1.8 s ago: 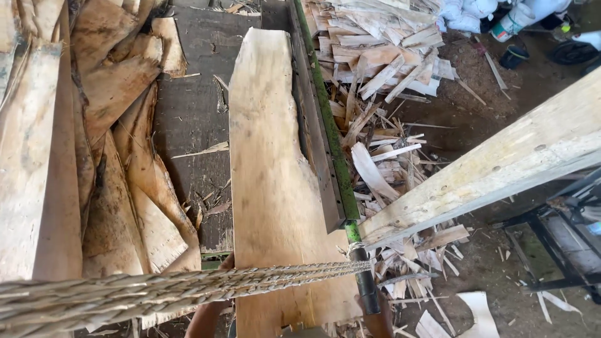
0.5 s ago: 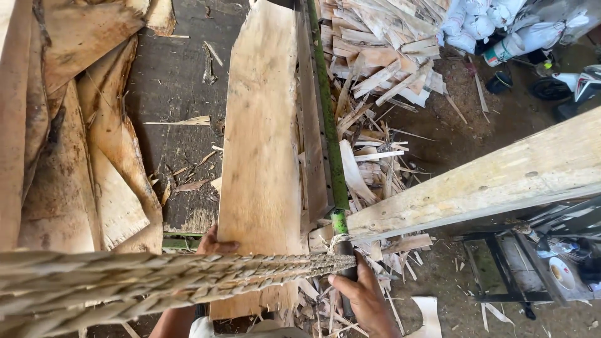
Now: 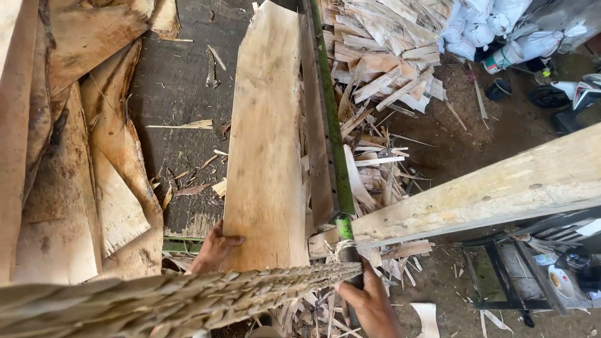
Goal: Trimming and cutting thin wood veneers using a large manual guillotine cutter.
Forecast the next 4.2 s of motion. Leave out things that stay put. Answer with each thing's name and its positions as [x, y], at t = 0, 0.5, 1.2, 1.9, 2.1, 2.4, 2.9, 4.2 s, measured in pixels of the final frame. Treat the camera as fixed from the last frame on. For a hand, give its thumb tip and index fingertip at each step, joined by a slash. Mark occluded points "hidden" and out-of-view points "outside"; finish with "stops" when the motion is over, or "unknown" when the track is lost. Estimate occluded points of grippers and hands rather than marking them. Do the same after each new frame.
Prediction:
long pale wood veneer sheet: [267, 150] [269, 141] [275, 119] [262, 122] [257, 141] [250, 153] [255, 162] [246, 168]
green guillotine blade arm with handle: [330, 131] [325, 135] [335, 122] [323, 135] [328, 138] [332, 150] [337, 167] [337, 167]
left hand: [242, 238]/[238, 219] [246, 216]/[241, 204] [255, 180]/[249, 166] [238, 192]/[234, 177] [227, 213]/[228, 208] [223, 211]/[227, 211] [229, 214]/[233, 211] [221, 202]/[226, 202]
right hand: [334, 282]/[340, 254] [327, 281]/[334, 262] [336, 274]/[340, 258] [317, 283]/[326, 267] [319, 281]/[328, 265] [331, 272]/[332, 260] [304, 287]/[303, 291] [317, 294]/[322, 279]

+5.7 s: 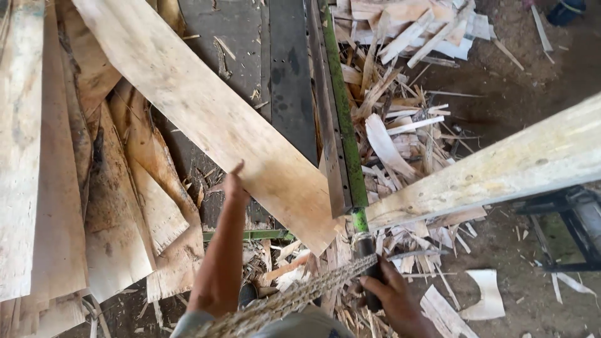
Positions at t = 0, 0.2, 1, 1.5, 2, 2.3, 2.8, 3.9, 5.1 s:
long pale wood veneer sheet: [207, 113] [201, 109] [148, 113] [154, 136] [155, 135] [160, 139] [153, 140] [131, 174] [142, 177]
green guillotine blade arm with handle: [339, 113] [335, 109] [331, 116] [326, 117] [321, 117] [328, 112] [321, 122] [329, 117] [336, 126]
left hand: [243, 162]/[244, 167] [234, 145]/[233, 149] [195, 137]/[185, 141] [185, 152]/[175, 166] [189, 154]/[182, 167] [187, 154]/[181, 170] [191, 155]/[187, 165] [163, 208]/[175, 201] [159, 214]/[176, 208]
right hand: [364, 276]/[364, 256] [358, 271]/[361, 251] [351, 272]/[358, 245] [351, 268]/[361, 239] [340, 264]/[348, 246] [357, 258]/[367, 234] [336, 266]/[352, 238] [348, 258]/[352, 241] [322, 268]/[323, 268]

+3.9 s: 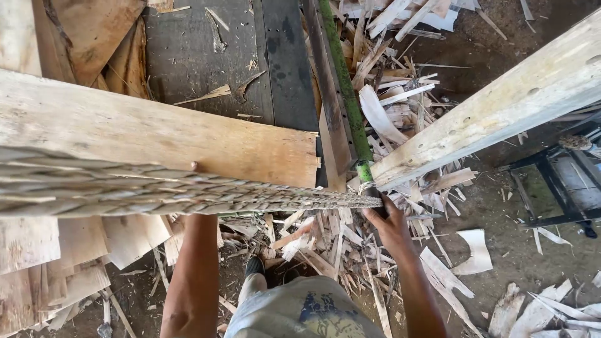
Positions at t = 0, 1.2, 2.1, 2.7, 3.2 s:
long pale wood veneer sheet: [150, 143] [163, 144] [175, 113] [179, 116] [167, 119]
left hand: [184, 175]/[193, 170] [180, 181]/[195, 176] [183, 127]/[175, 132] [184, 129]/[175, 136] [183, 134]/[179, 141]
right hand: [368, 206]/[368, 195] [338, 227]/[339, 227] [368, 223]/[381, 197] [385, 213]/[396, 191] [351, 224]/[365, 204]

